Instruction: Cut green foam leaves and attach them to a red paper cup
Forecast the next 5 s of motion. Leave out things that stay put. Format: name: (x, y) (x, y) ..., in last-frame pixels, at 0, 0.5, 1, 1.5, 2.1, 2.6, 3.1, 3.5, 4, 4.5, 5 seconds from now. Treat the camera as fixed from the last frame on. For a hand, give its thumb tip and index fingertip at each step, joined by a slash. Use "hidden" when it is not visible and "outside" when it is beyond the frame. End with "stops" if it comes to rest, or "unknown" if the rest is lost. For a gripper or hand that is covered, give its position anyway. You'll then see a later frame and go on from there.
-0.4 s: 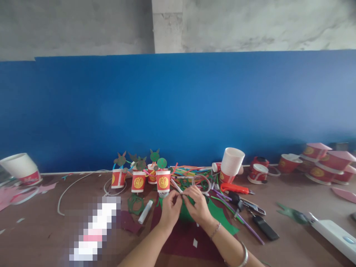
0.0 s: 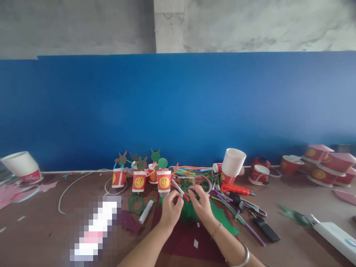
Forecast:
white glue tube: (146, 211) (146, 211) (146, 211) (146, 211) (146, 211) (146, 211) (156, 202) (163, 195) (184, 194) (185, 196) (190, 191)
tiny green foam piece: (187, 191) (190, 187) (194, 184) (192, 185) (182, 192) (181, 190) (178, 188) (175, 186) (172, 184) (175, 185) (175, 186)
left hand: (181, 197)/(180, 204) (165, 185)/(158, 181) (170, 186)/(160, 177) (169, 188)/(159, 178) (180, 196)/(182, 196) (178, 194)/(180, 195) (149, 172)/(148, 173) (155, 172)/(155, 171) (171, 183)/(173, 185) (174, 187)/(177, 189) (175, 189)/(178, 184)
right hand: (189, 190)/(188, 193) (191, 189)/(187, 191) (195, 186)/(193, 188) (193, 186)/(191, 193) (185, 193)/(183, 199) (185, 192)/(178, 190) (152, 216)/(149, 213) (151, 212)/(150, 210) (185, 198)/(182, 190) (186, 196)/(181, 187) (194, 193)/(190, 188)

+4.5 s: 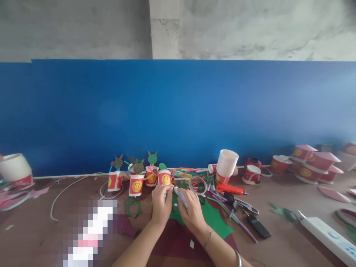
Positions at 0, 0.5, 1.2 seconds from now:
left hand: (171, 189)/(173, 191) (171, 191)/(174, 185) (168, 186)/(156, 177)
right hand: (182, 197)/(178, 188) (190, 195)/(186, 189) (184, 193)/(182, 196)

